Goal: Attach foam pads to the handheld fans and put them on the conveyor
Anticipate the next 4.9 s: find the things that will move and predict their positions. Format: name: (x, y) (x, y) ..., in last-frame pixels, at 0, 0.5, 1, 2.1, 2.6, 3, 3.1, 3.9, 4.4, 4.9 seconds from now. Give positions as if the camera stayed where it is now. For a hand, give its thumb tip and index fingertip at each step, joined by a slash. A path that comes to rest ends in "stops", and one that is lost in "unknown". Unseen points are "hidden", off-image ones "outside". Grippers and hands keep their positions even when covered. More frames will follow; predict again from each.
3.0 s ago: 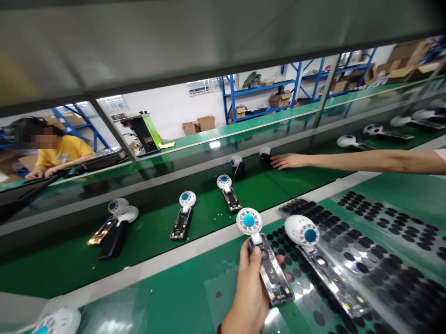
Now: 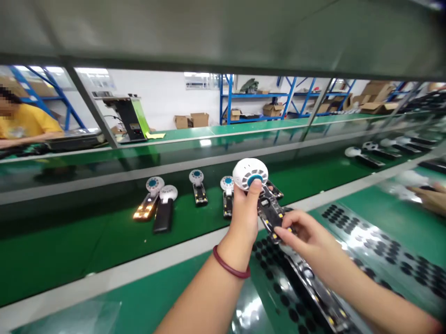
white handheld fan: (261, 197) (271, 291) (275, 283) (271, 275) (271, 276) (269, 256) (260, 245) (227, 199) stops
white handheld fan: (227, 195) (227, 195) (227, 195) (227, 195) (227, 195) (227, 195) (227, 195) (255, 198) (264, 305) (268, 310)
left hand: (257, 178)/(250, 172) (252, 231)/(271, 255) (264, 245)/(263, 244) (262, 244)/(260, 239) (259, 243)/(259, 238) (256, 234)/(243, 225) (245, 222)/(239, 218) (238, 184)/(244, 189) (244, 260)/(260, 273) (247, 270)/(259, 277)

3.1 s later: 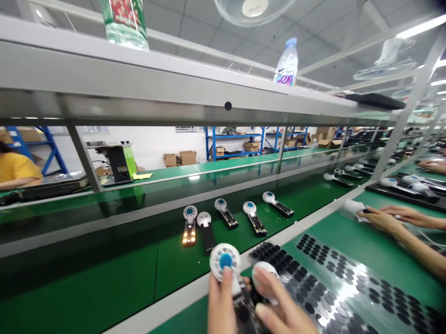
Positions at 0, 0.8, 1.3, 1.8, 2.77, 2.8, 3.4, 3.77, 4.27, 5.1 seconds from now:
white handheld fan: (235, 288) (202, 241) stops
white handheld fan: (254, 218) (227, 238) outside outside outside outside (198, 287) (185, 266) (162, 250) (183, 263)
white handheld fan with lit LEDs: (190, 225) (190, 225) (190, 225) (190, 225) (190, 225) (190, 225) (190, 225) (190, 225) (247, 208) (296, 276)
white handheld fan: (207, 231) (207, 231) (207, 231) (207, 231) (207, 231) (207, 231) (207, 231) (207, 231) (257, 204) outside
left hand: (224, 264)/(222, 261) (215, 225)/(223, 228) (225, 312)/(244, 328) (227, 324)/(242, 333) (229, 328)/(240, 320) (229, 328)/(239, 319) unknown
right hand: (260, 298)/(255, 269) (245, 272)/(233, 263) unknown

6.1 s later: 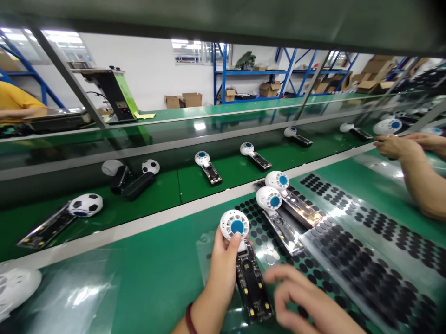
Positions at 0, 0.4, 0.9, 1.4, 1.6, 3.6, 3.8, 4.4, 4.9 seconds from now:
white handheld fan: (245, 263) (244, 261) (243, 256) (243, 253) (244, 254) (293, 143) stops
soccer-ball patterned handheld fan: (141, 178) (141, 178) (141, 178) (141, 178) (141, 178) (213, 176) (228, 205) (235, 234) (234, 226)
left hand: (237, 231)/(232, 223) (238, 232)/(227, 220) (238, 232)/(230, 221) (239, 232)/(233, 226) (240, 233)/(234, 228) (204, 173)/(210, 177) (216, 208)/(226, 206) (218, 222)/(239, 229) (220, 224)/(234, 224)
right hand: (274, 310)/(278, 325) (254, 264)/(255, 271) (254, 264)/(253, 270) (253, 266)/(249, 270) (253, 268)/(249, 270) outside/(230, 320) unknown

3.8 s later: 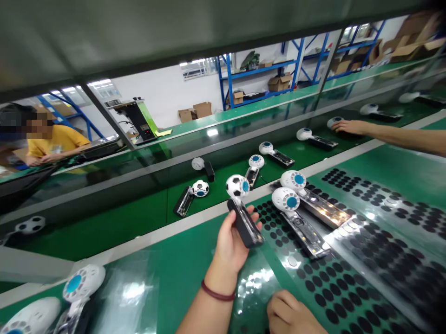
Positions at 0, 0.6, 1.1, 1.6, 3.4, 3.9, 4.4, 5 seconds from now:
soccer-ball patterned handheld fan: (242, 209) (252, 235) (249, 227) (249, 226) (217, 176) stops
soccer-ball patterned handheld fan: (191, 197) (191, 197) (191, 197) (191, 197) (246, 170) (244, 224) (248, 225) (253, 226)
left hand: (235, 212)/(244, 209) (238, 225)/(259, 231) (240, 227)/(254, 226) (239, 228)/(251, 228) (248, 169)/(247, 170) (236, 206)/(252, 220) (242, 216)/(248, 214) (243, 218)/(244, 212)

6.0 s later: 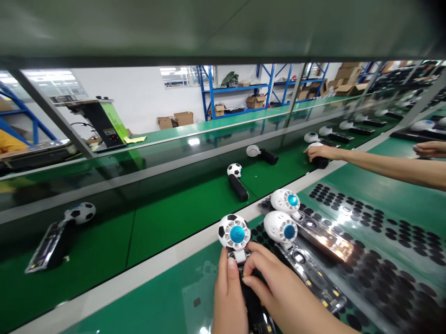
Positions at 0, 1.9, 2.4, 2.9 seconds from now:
soccer-ball patterned handheld fan: (244, 273) (181, 197) stops
soccer-ball patterned handheld fan: (59, 237) (135, 207) (237, 292) (239, 286)
left hand: (229, 255)/(229, 243) (135, 200)/(147, 202) (229, 270)/(232, 263) (225, 275)/(223, 262)

